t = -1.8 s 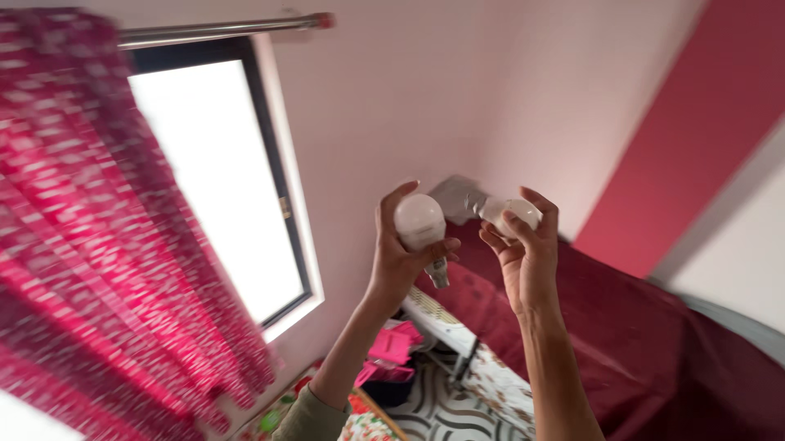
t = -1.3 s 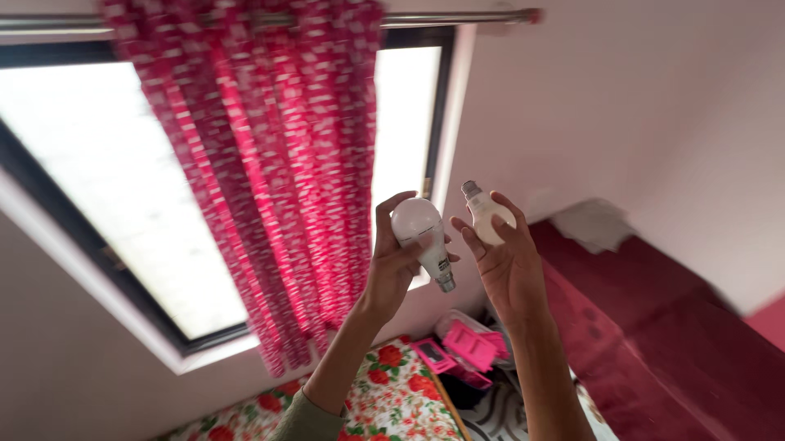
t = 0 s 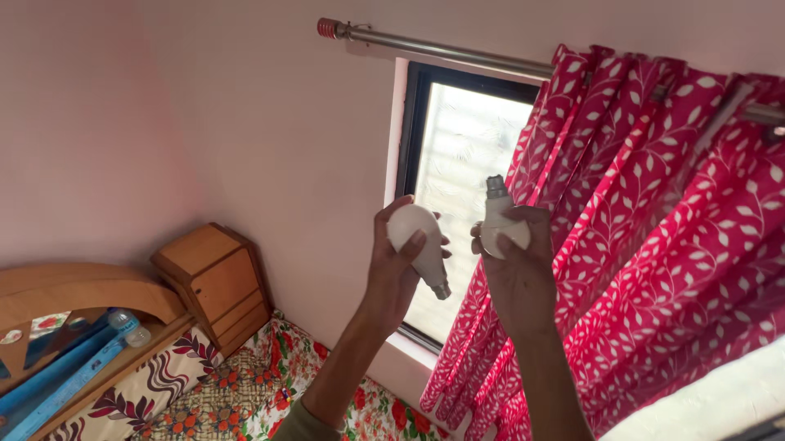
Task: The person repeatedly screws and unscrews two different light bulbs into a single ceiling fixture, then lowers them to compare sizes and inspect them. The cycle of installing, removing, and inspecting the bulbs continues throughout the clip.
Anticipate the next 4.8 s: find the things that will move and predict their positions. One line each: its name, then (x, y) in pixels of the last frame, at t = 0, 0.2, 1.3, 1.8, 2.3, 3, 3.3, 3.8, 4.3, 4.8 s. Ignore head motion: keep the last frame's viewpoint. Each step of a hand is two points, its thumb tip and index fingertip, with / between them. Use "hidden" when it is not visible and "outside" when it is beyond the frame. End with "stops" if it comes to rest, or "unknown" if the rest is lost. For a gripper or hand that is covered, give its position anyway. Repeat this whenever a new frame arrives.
large white LED bulb: (418, 243) (421, 220) outside outside outside outside outside stops
small cream light bulb: (503, 225) (507, 195) outside outside outside outside outside outside outside outside
left hand: (423, 234)/(411, 201) (426, 220)/(407, 182) outside outside outside outside outside stops
right hand: (501, 242)/(511, 213) (487, 220)/(510, 181) outside outside outside outside outside outside outside outside

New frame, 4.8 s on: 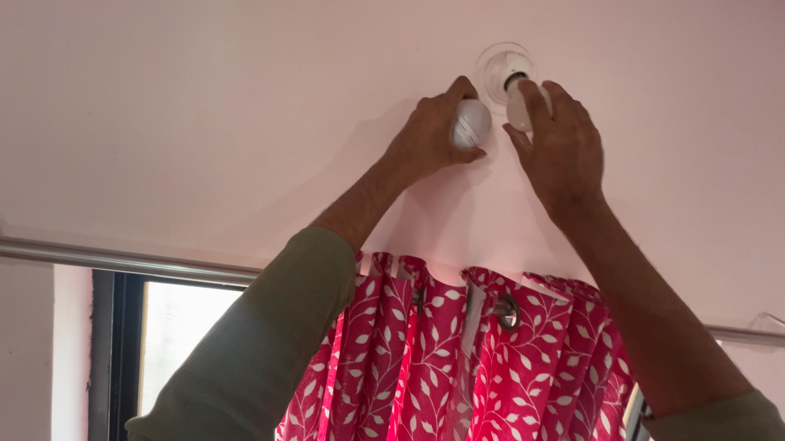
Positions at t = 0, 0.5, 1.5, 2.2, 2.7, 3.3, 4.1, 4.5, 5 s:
large white LED bulb: (471, 124) (475, 128) (483, 118) (393, 295) outside hidden hidden hidden hidden
small cream light bulb: (522, 105) (527, 105) (571, 111) (515, 272) outside outside hidden hidden hidden
left hand: (483, 156)/(472, 102) (487, 162)/(476, 105) (502, 149)/(480, 87) (448, 323)/(380, 240) outside unknown
right hand: (509, 130)/(523, 81) (526, 127)/(518, 86) (557, 141)/(560, 92) (480, 294)/(547, 251) outside/(416, 418) unknown

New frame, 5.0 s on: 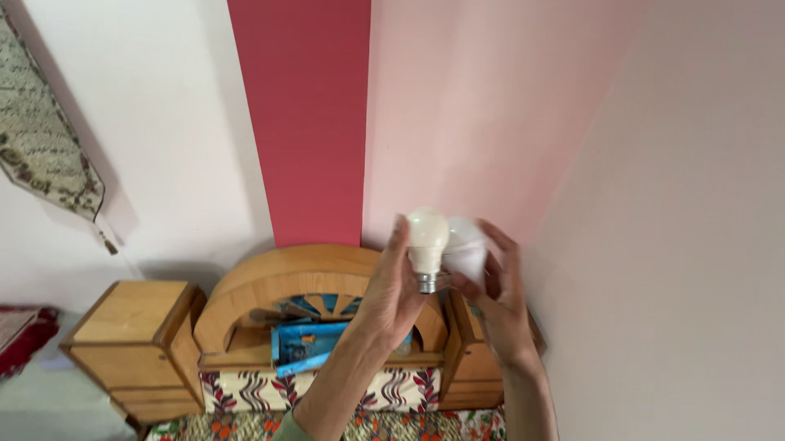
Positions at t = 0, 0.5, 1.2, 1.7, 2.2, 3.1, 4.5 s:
large white LED bulb: (465, 251) (374, 202) (313, 168) (362, 148) (388, 148) (454, 222) hidden
small cream light bulb: (426, 244) (271, 199) (239, 173) (305, 148) (333, 139) (392, 179) hidden
left hand: (402, 223)/(438, 224) (240, 174)/(289, 187) (214, 162)/(242, 147) (283, 137)/(311, 129) (319, 130)/(340, 114) (378, 164)/(415, 154) unknown
right hand: (460, 277)/(482, 228) (391, 195)/(369, 180) (343, 156)/(302, 163) (377, 138)/(359, 133) (403, 146)/(387, 135) (465, 230)/(461, 203) unknown

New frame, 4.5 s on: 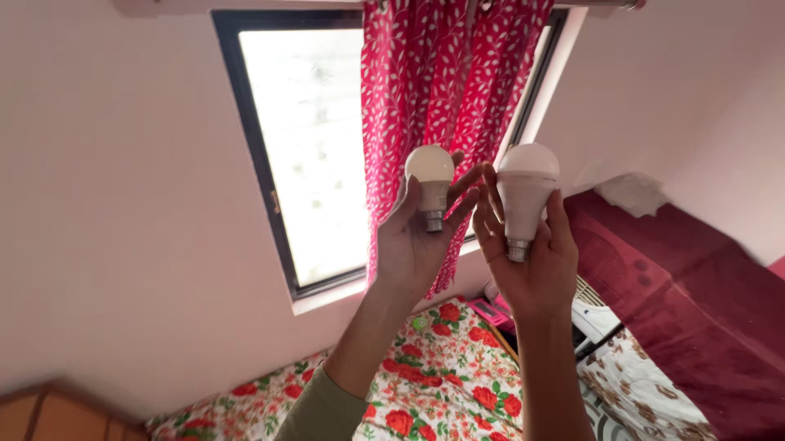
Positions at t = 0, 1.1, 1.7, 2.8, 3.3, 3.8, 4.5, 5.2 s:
large white LED bulb: (525, 192) (569, 155) (644, 127) (566, 55) (551, 25) outside outside outside
small cream light bulb: (430, 181) (486, 138) (570, 115) (509, 54) (505, 26) outside outside outside
left hand: (406, 177)/(439, 155) (470, 131)/(491, 118) (556, 110)/(574, 95) (500, 50)/(507, 37) (499, 22)/outside outside outside outside
right hand: (560, 194)/(512, 169) (605, 147)/(554, 133) (674, 119)/(629, 110) (588, 54)/(572, 41) (572, 22)/(557, 4) outside outside outside

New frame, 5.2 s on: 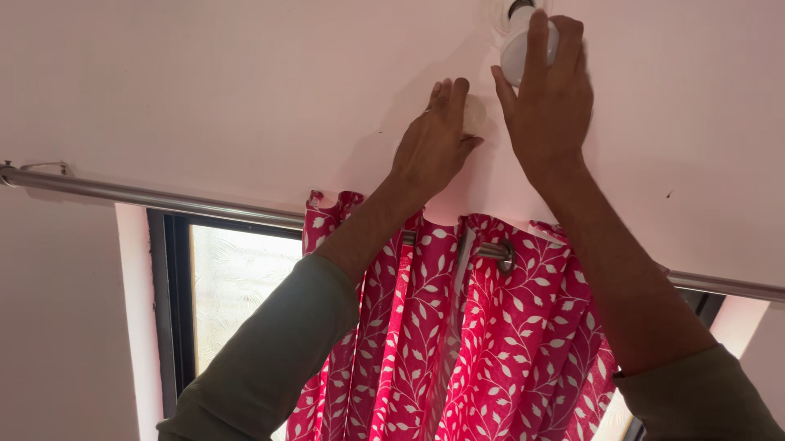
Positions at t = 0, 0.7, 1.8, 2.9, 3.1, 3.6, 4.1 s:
large white LED bulb: (526, 47) (526, 40) (526, 45) (517, 53) (526, 48) (526, 57) (530, 64)
small cream light bulb: (471, 115) (465, 93) (463, 73) (464, 78) stops
left hand: (477, 140)/(462, 86) (467, 119)/(460, 57) (462, 104)/(457, 50) (465, 104)/(464, 39) (461, 105)/(461, 41) (464, 107)/(463, 42) (464, 105)/(461, 50)
right hand: (502, 79)/(542, 18) (497, 60)/(562, 1) (524, 90)/(526, 19) (497, 75)/(526, 14) (511, 80)/(523, 26) (517, 88)/(522, 32) (517, 97)/(529, 43)

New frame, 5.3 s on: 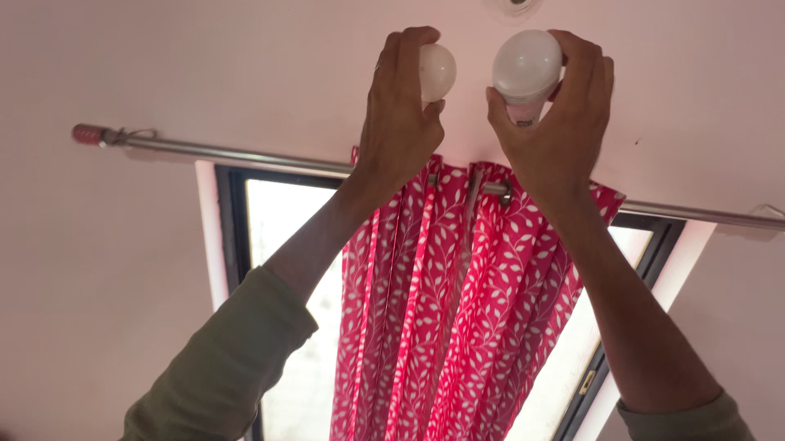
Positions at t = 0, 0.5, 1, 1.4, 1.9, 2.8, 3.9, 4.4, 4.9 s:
large white LED bulb: (526, 72) (467, 173) (330, 271) (91, 353) outside outside outside hidden outside
small cream light bulb: (434, 72) (374, 169) (228, 270) outside outside outside outside outside outside
left hand: (436, 98)/(436, 34) (368, 199)/(393, 140) (246, 296)/(241, 241) (1, 393)/outside outside outside outside unknown
right hand: (497, 104)/(549, 49) (431, 188)/(487, 143) (296, 290)/(354, 232) (50, 380)/(116, 304) outside outside outside outside outside

